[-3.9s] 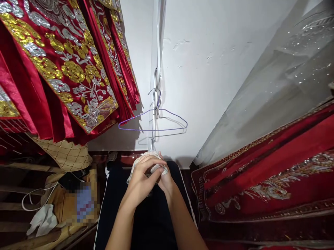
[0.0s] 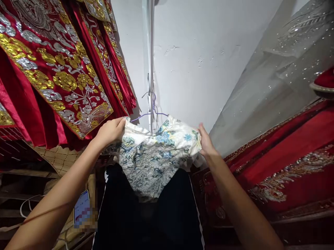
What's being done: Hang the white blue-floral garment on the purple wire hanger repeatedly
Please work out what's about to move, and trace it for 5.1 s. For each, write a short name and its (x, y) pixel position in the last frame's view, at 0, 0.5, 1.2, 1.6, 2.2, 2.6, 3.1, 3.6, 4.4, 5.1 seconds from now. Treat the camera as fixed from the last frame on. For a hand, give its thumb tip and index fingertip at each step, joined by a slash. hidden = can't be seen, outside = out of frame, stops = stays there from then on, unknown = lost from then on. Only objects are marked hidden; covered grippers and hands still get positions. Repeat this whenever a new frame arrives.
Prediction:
white blue-floral garment: (156, 154) (159, 160) (117, 167) (144, 155) (139, 156) (138, 156) (149, 152) (146, 153) (148, 154) (141, 188)
purple wire hanger: (152, 121) (138, 116) (127, 127) (147, 124) (145, 126) (144, 123) (144, 123) (144, 123) (141, 123) (146, 123)
left hand: (126, 121)/(126, 127) (141, 121)/(140, 115) (130, 122)/(134, 121) (136, 161)/(134, 156) (134, 169)/(134, 163) (128, 169)/(116, 163) (148, 173)/(150, 176) (148, 156)/(147, 150) (111, 158)/(111, 157) (140, 161)/(143, 153)
right hand: (194, 125)/(186, 128) (190, 156)/(180, 154) (158, 133)/(155, 121) (169, 146)/(176, 133) (147, 164)/(145, 169) (150, 169)/(150, 176) (149, 145)/(147, 149) (151, 132)/(149, 137) (141, 171)/(142, 179) (146, 168)/(136, 169)

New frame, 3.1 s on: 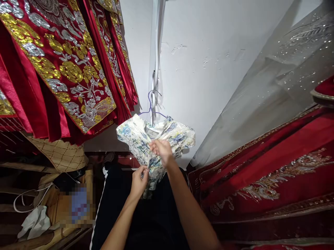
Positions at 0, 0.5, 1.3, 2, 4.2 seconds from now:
white blue-floral garment: (151, 149) (149, 150) (150, 151) (144, 184) (156, 152)
purple wire hanger: (152, 120) (152, 120) (145, 120) (151, 120) (149, 118)
left hand: (149, 170)/(150, 173) (150, 153)/(149, 147) (111, 154)/(112, 153) (144, 157)/(146, 150) (119, 121)/(119, 122)
right hand: (152, 142)/(150, 146) (156, 130)/(153, 135) (143, 167)/(144, 175) (149, 165)/(139, 165) (210, 122)/(184, 122)

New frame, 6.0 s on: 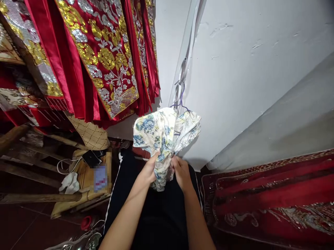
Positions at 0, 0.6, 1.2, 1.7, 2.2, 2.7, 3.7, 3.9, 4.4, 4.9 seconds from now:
white blue-floral garment: (164, 142) (173, 143) (165, 147) (163, 142) (174, 143) (176, 147) (172, 171) (167, 174) (159, 158) (161, 153)
purple wire hanger: (177, 116) (178, 114) (178, 114) (170, 117) (174, 118) (173, 116) (181, 115) (181, 115) (181, 115) (192, 117)
right hand: (172, 157)/(172, 169) (167, 153)/(166, 162) (179, 122)/(176, 130) (171, 150)/(171, 158) (171, 155)/(170, 165) (176, 159)/(176, 169) unknown

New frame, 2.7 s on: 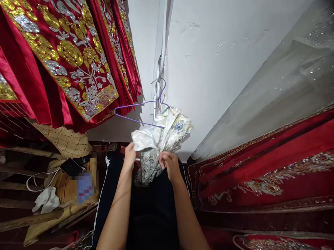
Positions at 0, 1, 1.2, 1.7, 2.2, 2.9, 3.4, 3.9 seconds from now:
white blue-floral garment: (159, 142) (156, 166) (151, 170) (144, 155) (146, 150) (159, 146) (158, 144) (150, 141)
purple wire hanger: (153, 112) (156, 111) (156, 111) (156, 111) (166, 113) (168, 107) (166, 107) (161, 110)
left hand: (140, 142)/(141, 142) (159, 147)/(162, 148) (153, 148)/(159, 149) (135, 155)/(133, 160) (126, 124)/(131, 120) (140, 119)/(143, 122) (140, 124)/(140, 123) (119, 123)/(118, 121)

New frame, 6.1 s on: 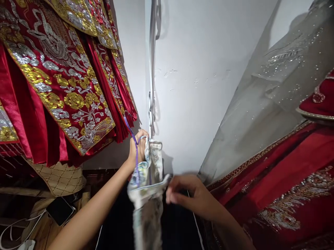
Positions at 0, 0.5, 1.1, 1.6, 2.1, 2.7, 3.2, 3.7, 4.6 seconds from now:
white blue-floral garment: (148, 191) (141, 167) (140, 175) (145, 166) (144, 165) (146, 168) (147, 166) (157, 166) (159, 209)
purple wire hanger: (138, 156) (142, 151) (147, 143) (146, 139) (146, 139) (146, 139) (146, 139) (147, 143) (147, 140)
right hand: (172, 196)/(170, 195) (179, 168)/(181, 162) (149, 183)/(149, 197) (148, 188)/(151, 202) (153, 142)/(154, 151) (153, 152)/(153, 161) (154, 154)/(154, 163) (154, 194)/(157, 208) (168, 180)/(147, 193)

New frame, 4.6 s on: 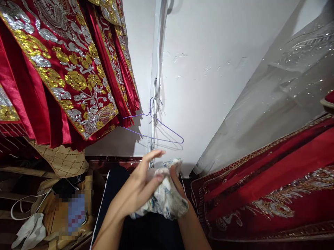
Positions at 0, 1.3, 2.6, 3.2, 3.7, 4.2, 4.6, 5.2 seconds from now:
white blue-floral garment: (162, 193) (149, 167) (153, 160) (139, 203) (152, 160) (149, 157) (148, 159) (154, 153)
purple wire hanger: (152, 127) (160, 128) (152, 125) (117, 159) (168, 128) (154, 129) stops
left hand: (162, 175)/(162, 152) (129, 133)/(136, 127) (126, 131)/(130, 126) (124, 126)/(137, 134) (121, 149)/(137, 149) (145, 175)/(144, 167) (141, 177)/(140, 169) (153, 174)/(155, 173)
right hand: (171, 167)/(149, 178) (176, 150)/(172, 136) (196, 133)/(186, 132) (157, 164)/(157, 140) (186, 148)/(193, 130) (165, 162)/(165, 159) (158, 162)/(162, 175) (152, 169)/(154, 179)

